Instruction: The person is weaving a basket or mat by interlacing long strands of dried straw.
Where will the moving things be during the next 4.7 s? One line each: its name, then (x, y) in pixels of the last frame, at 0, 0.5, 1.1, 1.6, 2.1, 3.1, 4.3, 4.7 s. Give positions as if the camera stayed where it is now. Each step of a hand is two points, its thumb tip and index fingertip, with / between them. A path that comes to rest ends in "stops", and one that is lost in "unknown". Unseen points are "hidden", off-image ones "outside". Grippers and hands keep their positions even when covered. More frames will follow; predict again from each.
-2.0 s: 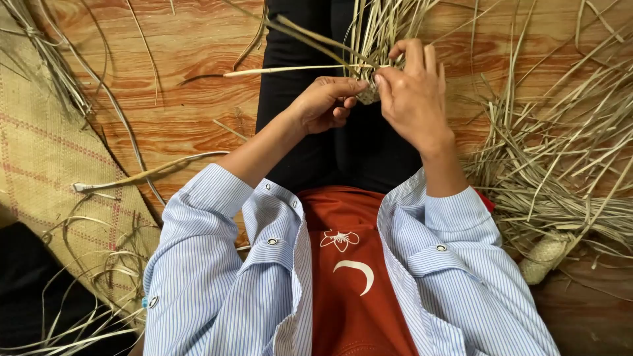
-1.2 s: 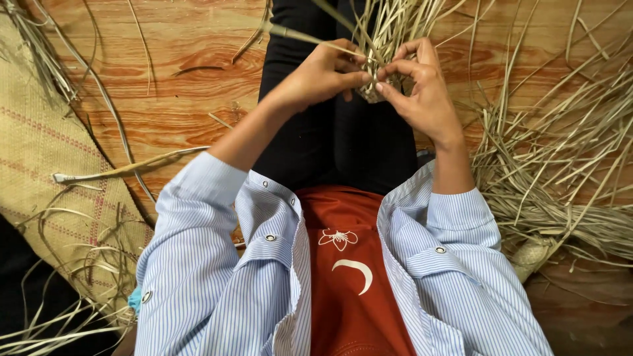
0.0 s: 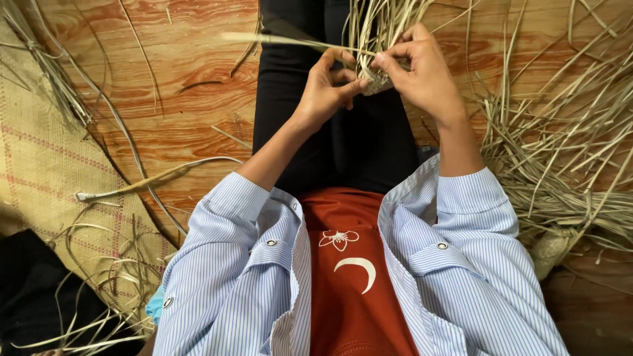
partly woven straw basket with long loose strands: (375, 67) (370, 64) (384, 84) (379, 78) (373, 78) (368, 77) (378, 76) (376, 79)
left hand: (365, 82)/(351, 63) (371, 86)/(368, 68) (378, 97)/(381, 90) (373, 86)/(375, 80) (370, 89)/(367, 81) (374, 78)/(357, 77) (371, 81)/(379, 71) (374, 79)/(373, 77)
right hand: (376, 59)/(378, 65) (351, 79)/(358, 63) (319, 41)/(314, 34) (392, 92)/(393, 90) (381, 93)/(384, 88) (373, 86)/(378, 77) (407, 80)/(402, 81) (389, 80)/(390, 76)

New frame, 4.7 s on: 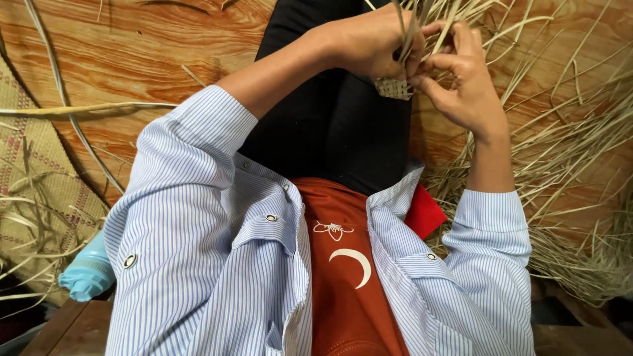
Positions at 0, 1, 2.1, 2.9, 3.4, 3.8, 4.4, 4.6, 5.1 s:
partly woven straw basket with long loose strands: (404, 75) (405, 73) (411, 75) (416, 76) (411, 78) (411, 79) (411, 82) (408, 83) (413, 81)
left hand: (405, 74)/(407, 72) (401, 82)/(414, 73) (405, 76)/(420, 58) (407, 75)/(417, 64) (399, 76)/(415, 82) (401, 75)/(414, 79) (395, 77)/(408, 75) (399, 82)/(414, 77) (411, 73)/(418, 75)
right hand: (411, 81)/(414, 78) (417, 76)/(422, 72) (416, 88)/(430, 86) (417, 89)/(415, 71) (433, 88)/(423, 80) (432, 82)/(421, 77) (422, 87)/(421, 79) (418, 93)/(414, 84) (414, 96)/(424, 88)

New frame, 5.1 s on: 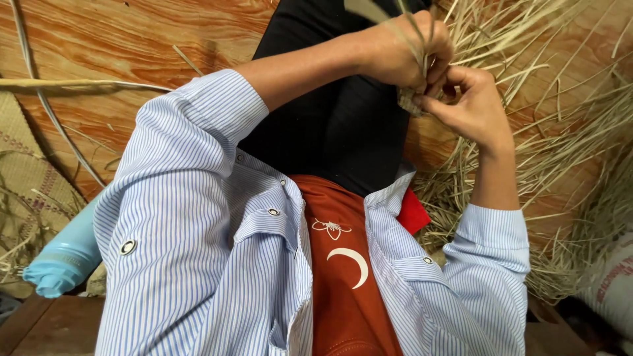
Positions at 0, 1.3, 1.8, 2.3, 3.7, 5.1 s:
partly woven straw basket with long loose strands: (421, 89) (403, 102) (405, 103) (405, 104) (411, 107) (410, 106)
left hand: (421, 81)/(428, 84) (392, 109)/(400, 111) (398, 118)/(402, 118) (397, 111)/(398, 111) (402, 118)/(404, 115) (401, 108)/(395, 111)
right hand: (419, 104)/(430, 97) (402, 130)/(416, 125) (408, 125)/(417, 120) (413, 119)/(412, 113) (419, 125)/(426, 116) (424, 116)/(422, 109)

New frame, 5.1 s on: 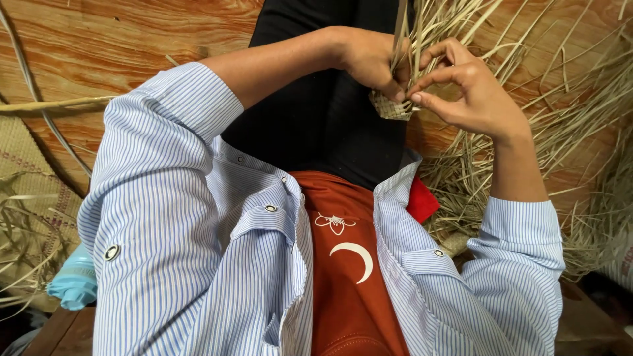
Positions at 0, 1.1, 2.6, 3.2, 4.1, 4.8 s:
partly woven straw basket with long loose strands: (401, 94) (401, 97) (410, 107) (409, 107) (406, 108) (404, 109)
left hand: (392, 98)/(386, 101) (391, 104)/(391, 104) (404, 116)/(407, 111) (397, 110)/(406, 103) (394, 111)/(407, 114) (393, 113)/(432, 59)
right hand: (415, 103)/(413, 97) (412, 104)/(418, 101) (398, 115)/(404, 114) stops

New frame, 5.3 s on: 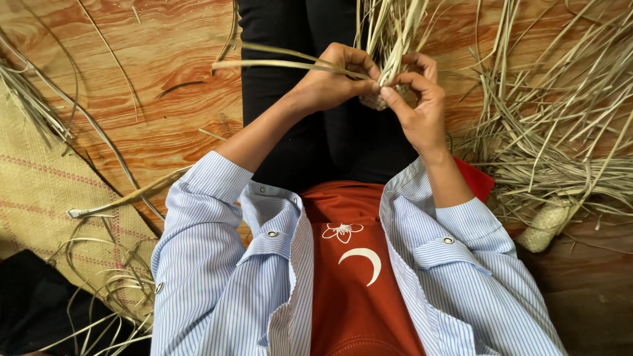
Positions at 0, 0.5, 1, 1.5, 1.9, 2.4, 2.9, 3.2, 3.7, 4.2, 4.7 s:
left hand: (376, 89)/(378, 85) (368, 85)/(372, 84) (371, 90)/(378, 87) (379, 73)/(370, 79) (375, 89)/(382, 76) (369, 95)/(379, 82) (365, 87)/(359, 62) (359, 86)/(352, 75) (366, 85)/(368, 88) (365, 96)/(363, 88) (368, 102)/(368, 94)
right hand: (382, 94)/(386, 90) (378, 91)/(382, 90) (382, 91)/(381, 87) (384, 87)/(387, 89) (391, 83)/(387, 86) (384, 91)/(388, 91) (384, 93)/(389, 94) stops

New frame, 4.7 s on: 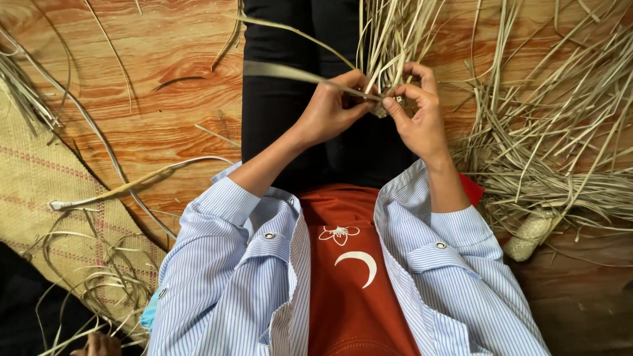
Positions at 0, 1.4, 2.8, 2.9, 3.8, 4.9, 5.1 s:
left hand: (370, 107)/(371, 99) (372, 92)/(365, 84) (377, 107)/(380, 86) (378, 104)/(376, 95) (371, 104)/(392, 85) (378, 98)/(380, 95) (372, 94)/(375, 95)
right hand: (384, 103)/(388, 102) (379, 100)/(383, 92) (384, 92)/(396, 98) (384, 95)/(393, 93) (391, 94)/(384, 88) (397, 92)/(395, 95) (388, 96)/(391, 95)

